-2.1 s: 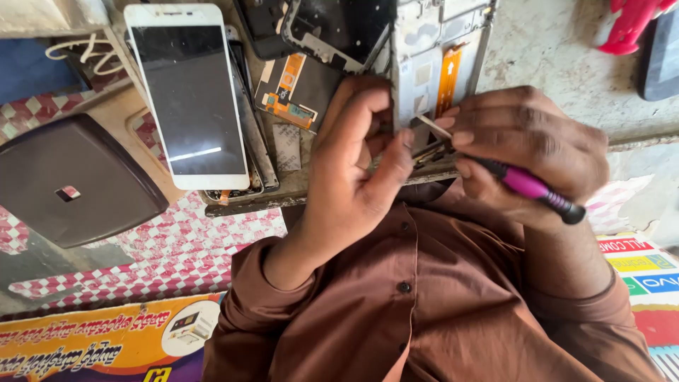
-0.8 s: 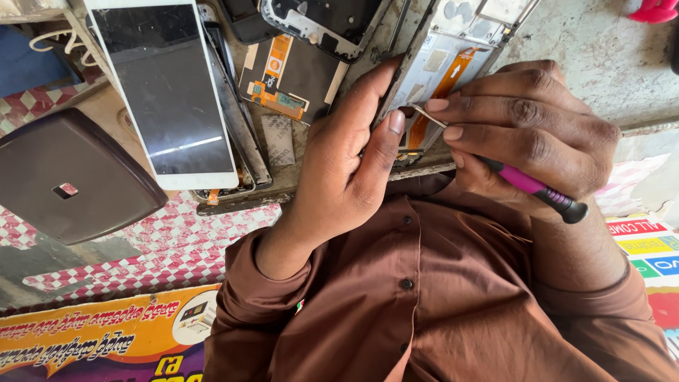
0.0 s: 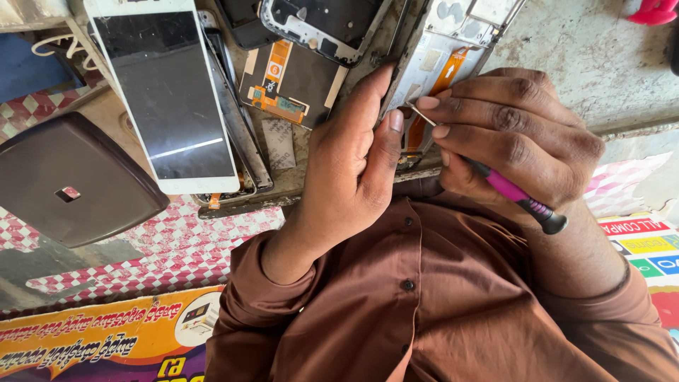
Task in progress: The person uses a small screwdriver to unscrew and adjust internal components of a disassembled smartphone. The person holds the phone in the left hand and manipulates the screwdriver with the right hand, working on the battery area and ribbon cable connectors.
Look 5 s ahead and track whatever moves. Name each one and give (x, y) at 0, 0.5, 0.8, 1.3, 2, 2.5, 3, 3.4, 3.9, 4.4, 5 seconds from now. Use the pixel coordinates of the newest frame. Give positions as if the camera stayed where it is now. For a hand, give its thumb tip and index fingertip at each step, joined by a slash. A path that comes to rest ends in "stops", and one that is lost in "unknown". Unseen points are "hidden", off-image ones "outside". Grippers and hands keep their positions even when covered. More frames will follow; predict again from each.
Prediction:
right hand: (430, 128)/(446, 128) (438, 111)/(437, 125) (435, 117)/(436, 126) (433, 130)/(456, 127) (438, 123)/(455, 129) (446, 113)/(458, 125) (431, 129)/(454, 125) (434, 120)/(454, 121) (436, 127)/(452, 121) (434, 119)/(451, 117) (438, 125)/(451, 119)

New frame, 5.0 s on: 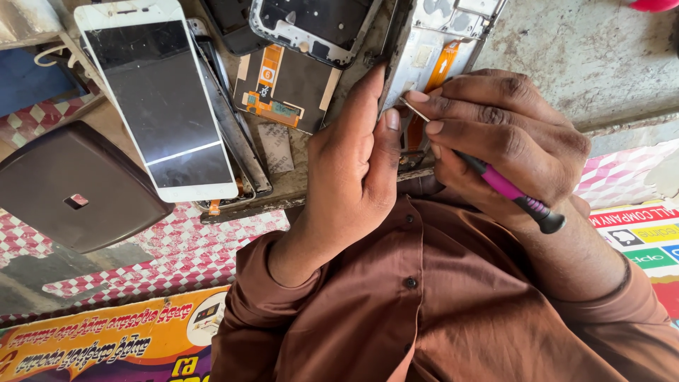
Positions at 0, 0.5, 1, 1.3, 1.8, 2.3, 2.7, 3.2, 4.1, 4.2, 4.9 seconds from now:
right hand: (428, 125)/(439, 119) (431, 128)/(443, 123) (426, 115)/(439, 117) (431, 129)/(444, 121) (430, 125)/(442, 114) (430, 122)/(442, 117) (433, 129)/(441, 124) (426, 111)/(440, 115) (436, 130)/(446, 121) stops

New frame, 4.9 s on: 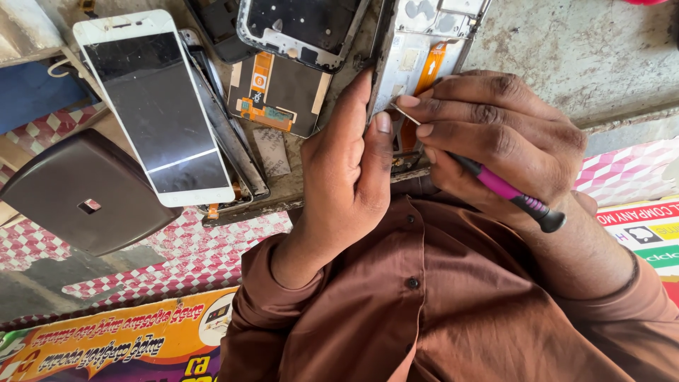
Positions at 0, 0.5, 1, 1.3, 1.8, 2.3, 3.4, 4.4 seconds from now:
purple and black screwdriver: (483, 174) (489, 176) (480, 176) (485, 175) (478, 173) (514, 167) (507, 159) (511, 162)
left hand: (384, 117)/(377, 77) (382, 119)/(379, 74) (384, 116)/(377, 77) (381, 117)/(375, 73) (384, 116)/(375, 73) (396, 124)/(398, 91) (396, 119)/(402, 83) (401, 114)/(402, 72)
right hand: (424, 134)/(433, 125) (426, 135)/(433, 125) (421, 131)/(430, 123) (421, 135)/(429, 124) (420, 123)/(433, 120) (444, 133)/(476, 124) (439, 124)/(459, 117) (438, 122)/(444, 121)

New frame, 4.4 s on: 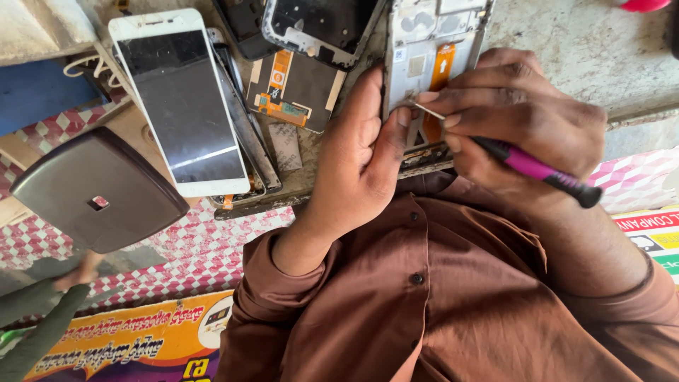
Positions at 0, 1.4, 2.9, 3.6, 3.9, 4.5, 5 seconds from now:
purple and black screwdriver: (511, 157) (509, 147) (496, 161) (503, 154) (498, 156) (503, 152) (509, 152)
left hand: (406, 114)/(407, 75) (402, 117)/(401, 81) (397, 119)/(394, 78) stops
right hand: (442, 121)/(447, 118) (441, 121)/(459, 111) (430, 130)/(445, 125) (432, 121)/(443, 116) (428, 124)/(444, 118) (434, 119)/(448, 112) (436, 115)/(448, 115)

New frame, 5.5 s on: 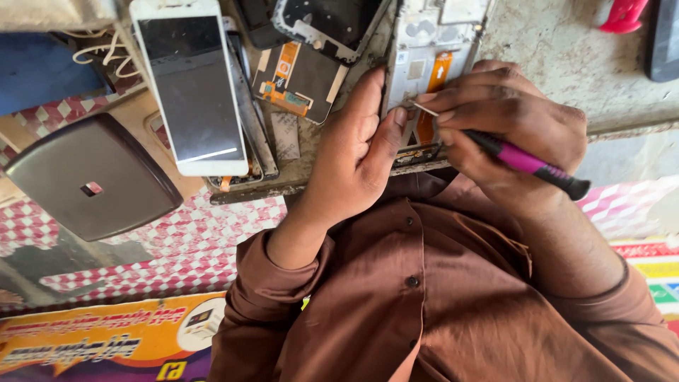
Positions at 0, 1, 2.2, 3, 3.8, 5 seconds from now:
disassembled phone frame with orange ribbon cable: (433, 64) (476, 115) (473, 107) (470, 135) (465, 140) (468, 115)
purple and black screwdriver: (503, 152) (534, 212) (539, 193) (636, 177) (554, 200) (526, 188)
left hand: (401, 115)/(399, 71) (425, 144)/(434, 83) (449, 153)/(438, 144) (424, 139)/(410, 142) (434, 161)/(420, 81) (430, 137)/(444, 92)
right hand: (436, 133)/(453, 117) (481, 175)/(501, 169) (477, 172)/(500, 157) (594, 178)/(598, 140) (493, 182)/(515, 169) (472, 155)/(483, 149)

